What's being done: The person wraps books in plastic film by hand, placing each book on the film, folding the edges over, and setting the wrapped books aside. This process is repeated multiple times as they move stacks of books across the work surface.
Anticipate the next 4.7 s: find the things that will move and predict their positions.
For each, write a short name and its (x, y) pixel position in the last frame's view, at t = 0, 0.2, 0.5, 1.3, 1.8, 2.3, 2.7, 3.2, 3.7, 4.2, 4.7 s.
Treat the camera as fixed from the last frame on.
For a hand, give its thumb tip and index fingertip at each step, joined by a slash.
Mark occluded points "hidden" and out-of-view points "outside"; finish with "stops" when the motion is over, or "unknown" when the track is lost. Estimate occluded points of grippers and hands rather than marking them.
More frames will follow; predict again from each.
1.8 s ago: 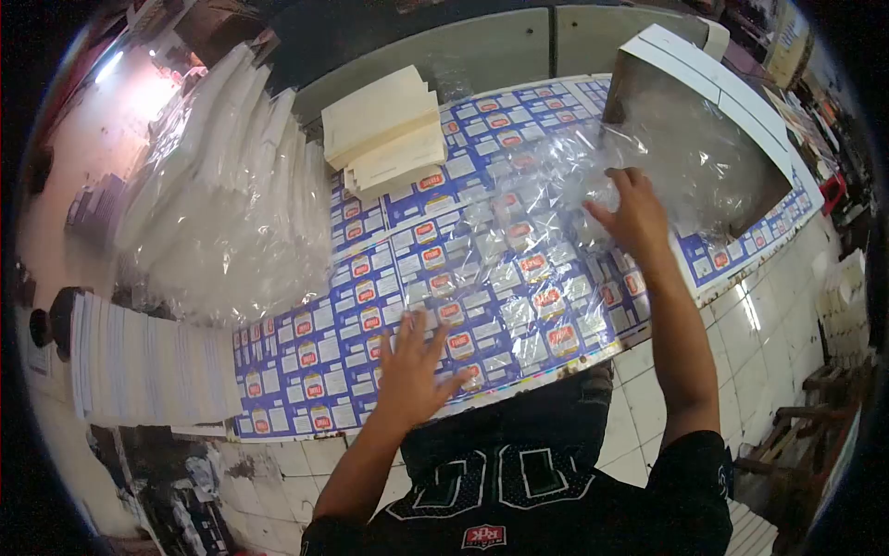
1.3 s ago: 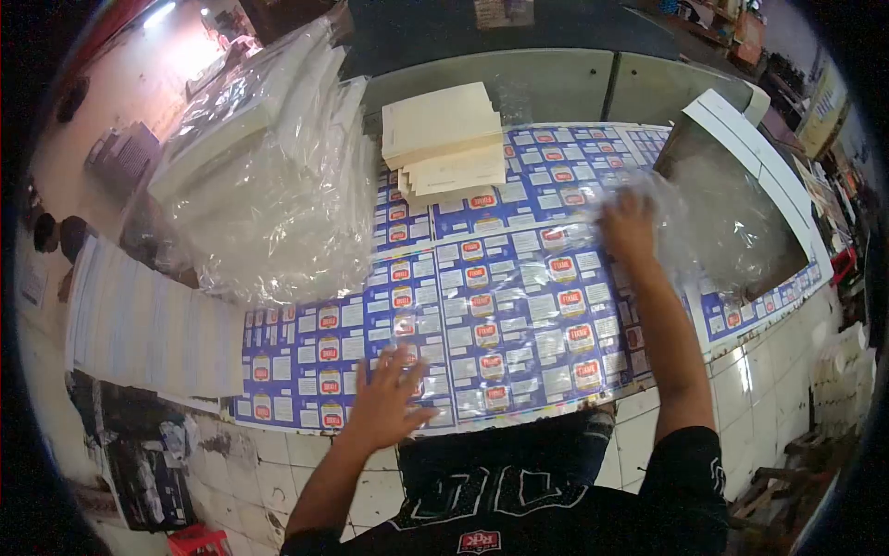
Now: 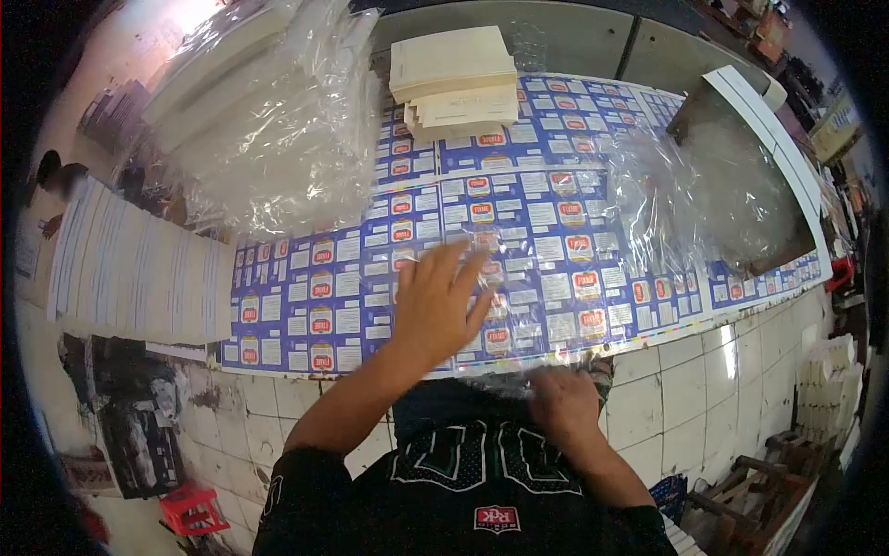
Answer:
clear plastic film sleeve: (486, 299) (472, 348) (488, 361) (493, 258) (475, 263) (475, 263) (475, 263) (475, 263) (461, 244) (461, 239) (478, 230)
book with tan back cover: (64, 247) (64, 247) (64, 247) (64, 247) (64, 247) (45, 245) (591, 394) (606, 368) (620, 343) (599, 376) (541, 390)
left hand: (486, 292)/(470, 244) (485, 359)/(471, 305) (473, 334)/(458, 283) (506, 254)/(488, 216) (227, 271)/(193, 232) unknown
right hand: (536, 393)/(531, 371) (531, 434)/(542, 419) (547, 421)/(559, 414) (533, 281)/(535, 296) (575, 313)/(596, 266) (601, 327)/(611, 289) (598, 354)/(550, 327) (627, 376)/(626, 338) (632, 374)/(634, 341) (635, 376)/(637, 335) (566, 401)/(576, 372)

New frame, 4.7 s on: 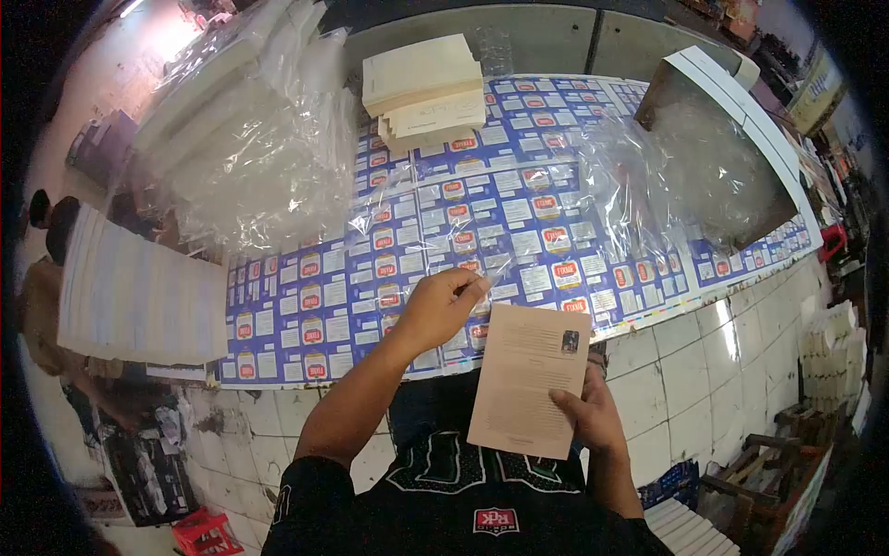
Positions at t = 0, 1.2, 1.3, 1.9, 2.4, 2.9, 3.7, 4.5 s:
clear plastic film sleeve: (451, 229) (428, 252) (427, 249) (429, 243) (429, 249) (427, 254) (421, 266) (436, 318)
book with tan back cover: (529, 381) (506, 335) (501, 335) (512, 314) (503, 307) (505, 308) (464, 328) (464, 403)
left hand: (484, 285)/(480, 290) (395, 316)/(415, 327) (407, 311)/(421, 323) (413, 305)/(441, 315) (401, 318)/(416, 328) (412, 328)/(421, 330) (386, 332)/(396, 319) (413, 412)/(415, 391)
right hand: (555, 390)/(563, 361) (540, 327)/(532, 308) (534, 325)/(527, 307) (542, 305)/(529, 292) (529, 303)/(529, 293) (533, 306)/(527, 295) (508, 330)/(506, 312) (508, 401)/(507, 375)

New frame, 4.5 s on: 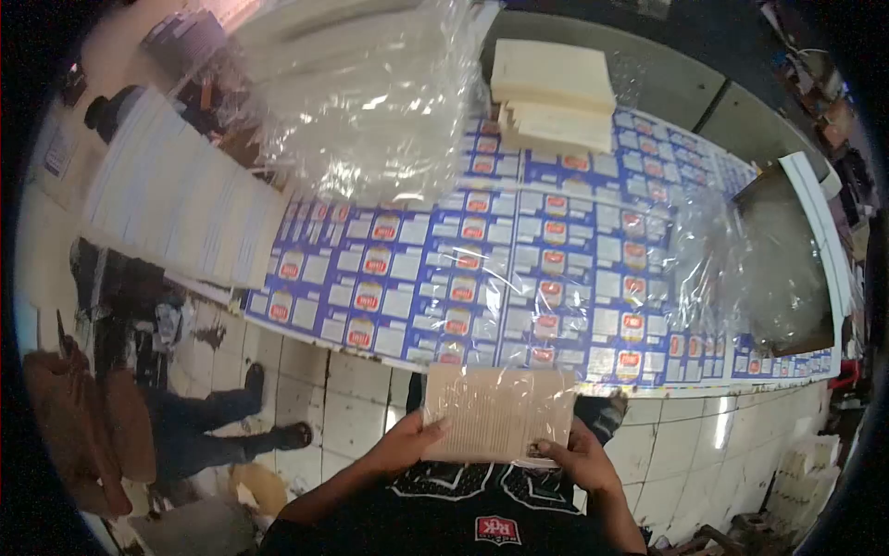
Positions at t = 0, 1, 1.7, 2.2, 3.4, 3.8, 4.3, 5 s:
clear plastic film sleeve: (503, 327) (554, 268) (554, 268) (562, 273) (549, 271) (553, 268) (563, 276) (550, 255)
book with tan back cover: (497, 414) (555, 189) (555, 189) (555, 189) (555, 189) (555, 189) (555, 189) (552, 196)
white book with dark cover picture: (117, 156) (117, 156) (137, 193) (634, 416) (563, 378) (571, 368) (568, 348) (545, 306)
left hand: (453, 413)/(457, 390) (340, 292)/(307, 240) (170, 354)/(144, 346) (560, 350)/(559, 327) (489, 307)/(491, 325) (488, 309)/(490, 322) (510, 351)/(510, 342) (500, 360)/(473, 306)
right hand: (546, 428)/(549, 402) (640, 333)/(650, 318) (597, 440)/(634, 365) (657, 431)/(657, 411) (593, 401)/(584, 377) (591, 391)/(587, 370) (582, 374)/(580, 353) (594, 368)/(640, 322)

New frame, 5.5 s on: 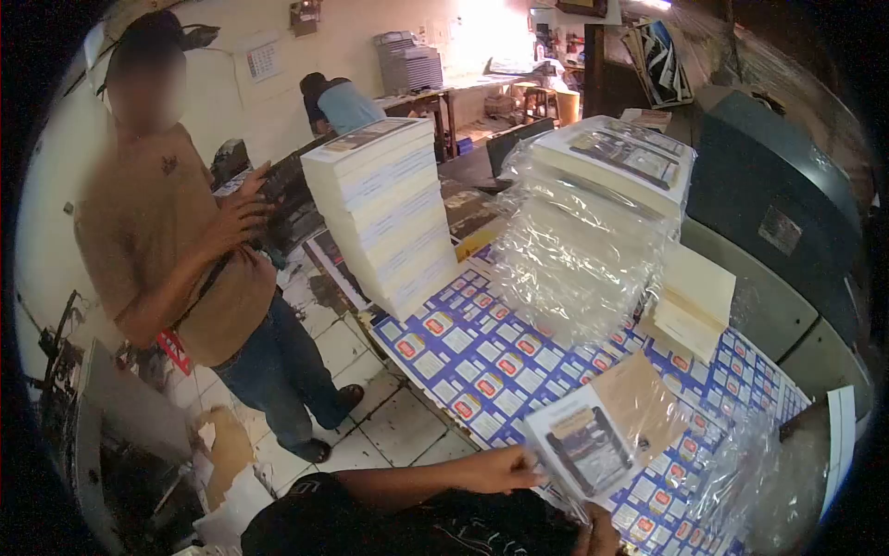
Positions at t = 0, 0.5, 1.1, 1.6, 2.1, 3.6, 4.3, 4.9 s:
clear plastic film sleeve: (611, 431) (577, 459) (650, 443) (628, 168) (617, 167) stops
book with tan back cover: (642, 403) (617, 447) (730, 403) (649, 147) stops
white book with dark cover picture: (583, 445) (552, 455) (597, 464) (626, 174) (617, 168) stops
white book with dark cover picture: (367, 142) (367, 142) (367, 142) (367, 142) (367, 142) (367, 142) (367, 142) (305, 129)
clear plastic film sleeve: hidden hidden hidden hidden (728, 475) (636, 439) (586, 457) (577, 467)
left hand: (537, 473)/(533, 467) (539, 453)/(553, 459) (543, 503)/(560, 496) (618, 153)/(616, 190) (558, 377)/(570, 375) (625, 463)/(636, 450) (390, 173)/(368, 130) (287, 190)/(284, 167)
right hand: (584, 521)/(588, 503) (552, 548)/(540, 537) (703, 486)/(697, 465) (693, 156)/(716, 159) (632, 468)/(669, 456) (630, 482)/(628, 473) (613, 501)/(635, 482) (614, 484)/(618, 473)

